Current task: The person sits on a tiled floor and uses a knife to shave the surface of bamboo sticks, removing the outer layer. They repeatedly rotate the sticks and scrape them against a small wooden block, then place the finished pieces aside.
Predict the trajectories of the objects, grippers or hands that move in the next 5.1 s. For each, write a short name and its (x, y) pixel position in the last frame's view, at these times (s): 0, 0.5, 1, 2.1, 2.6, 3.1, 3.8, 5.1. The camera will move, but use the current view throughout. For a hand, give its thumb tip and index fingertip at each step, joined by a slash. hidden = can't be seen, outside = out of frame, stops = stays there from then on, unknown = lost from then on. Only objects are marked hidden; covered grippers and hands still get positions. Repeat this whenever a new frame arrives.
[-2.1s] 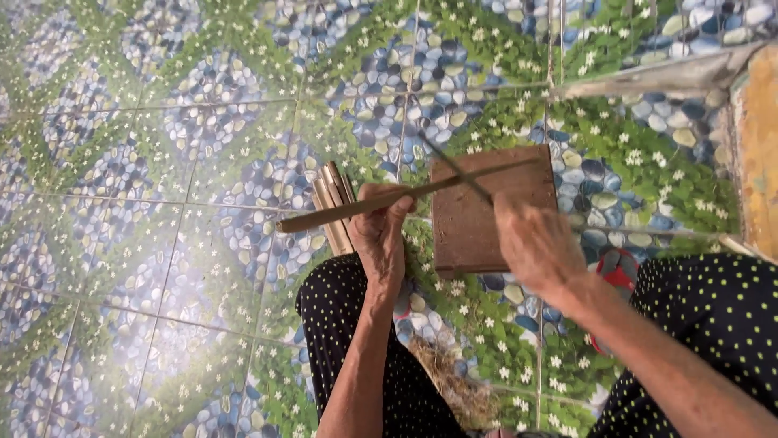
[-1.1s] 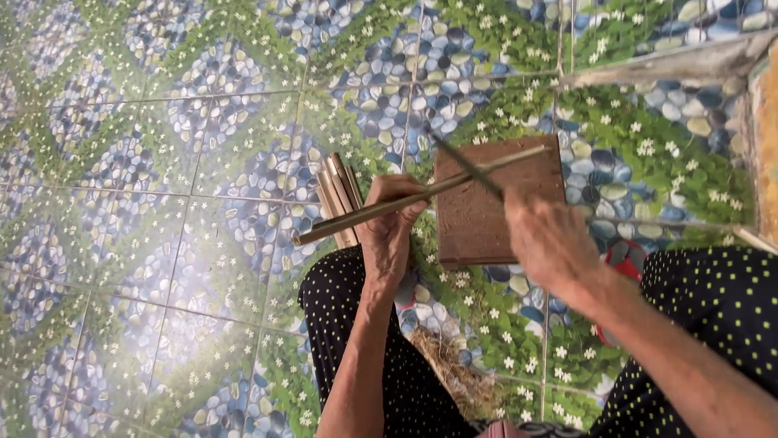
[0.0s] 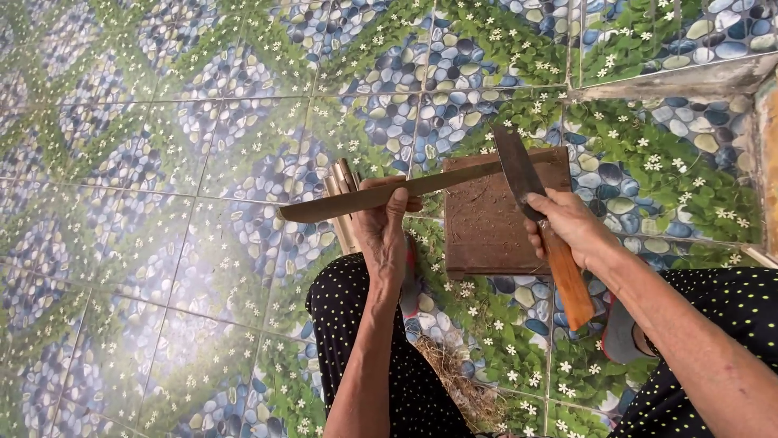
long split bamboo strip: (416, 186) (415, 184) (415, 187) (435, 182) (504, 168) (552, 160) (478, 159) (468, 155)
knife with orange wooden handle: (541, 221) (509, 231) (504, 195) (571, 197) (605, 177) (620, 161) (560, 202) (578, 192)
left hand: (399, 185)/(403, 179) (396, 186)/(398, 178) (396, 187)/(396, 178) (397, 184)/(395, 181) (412, 177)/(419, 173) (500, 211)/(506, 172) (462, 168)/(467, 158) (449, 166)/(455, 159)
right hand: (527, 197)/(525, 198) (495, 202)/(488, 214) (510, 208)/(508, 206) (554, 178)/(549, 178) (587, 150)/(594, 169) (593, 146)/(600, 162) (535, 169)/(532, 183) (563, 161)/(553, 126)

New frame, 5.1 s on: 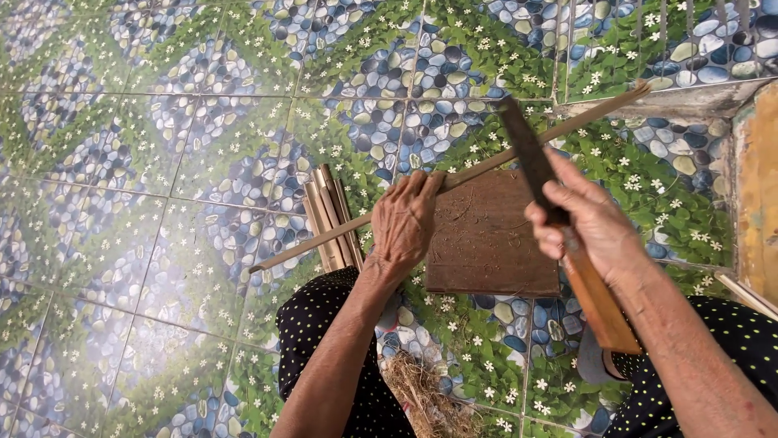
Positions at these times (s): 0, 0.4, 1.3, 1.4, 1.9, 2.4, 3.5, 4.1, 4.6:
long split bamboo strip: (452, 180) (439, 192) (437, 206) (435, 208) (475, 191) (452, 202) (363, 131) (390, 160) (396, 174)
knife with orange wooden handle: (563, 225) (605, 214) (634, 216) (666, 214) (539, 254) (591, 228) (648, 202) (583, 232) (542, 247)
left hand: (433, 191)/(439, 183) (432, 199)/(427, 196) (429, 216)/(424, 217) (424, 219)/(417, 221) (469, 205)/(461, 205) (443, 213)/(432, 223) (379, 149)/(379, 144) (427, 172)/(420, 170) (365, 155)/(372, 153)
right hand: (549, 194)/(540, 154) (589, 182)/(577, 146) (622, 180)/(632, 167) (661, 171)/(659, 151) (527, 223)/(520, 186) (579, 200)/(564, 162) (653, 167)/(658, 130) (572, 200)/(567, 184) (515, 227)/(516, 212)

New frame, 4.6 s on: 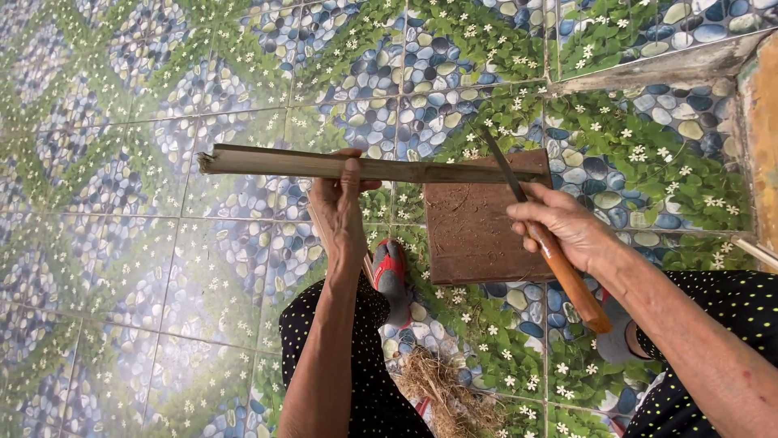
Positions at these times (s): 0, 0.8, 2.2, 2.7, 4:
long split bamboo strip: (379, 170) (360, 201) (363, 202) (362, 201) (365, 194)
knife with orange wooden handle: (539, 227) (524, 233) (496, 248) (522, 233) (499, 245)
left hand: (346, 155)/(355, 152) (325, 199)/(324, 196) (358, 198)/(358, 193) (350, 198)/(351, 194) (348, 196)/(341, 190)
right hand: (509, 210)/(509, 195) (508, 207)/(513, 213) (479, 215)/(482, 227) (506, 205)/(509, 215) (481, 216)/(479, 225)

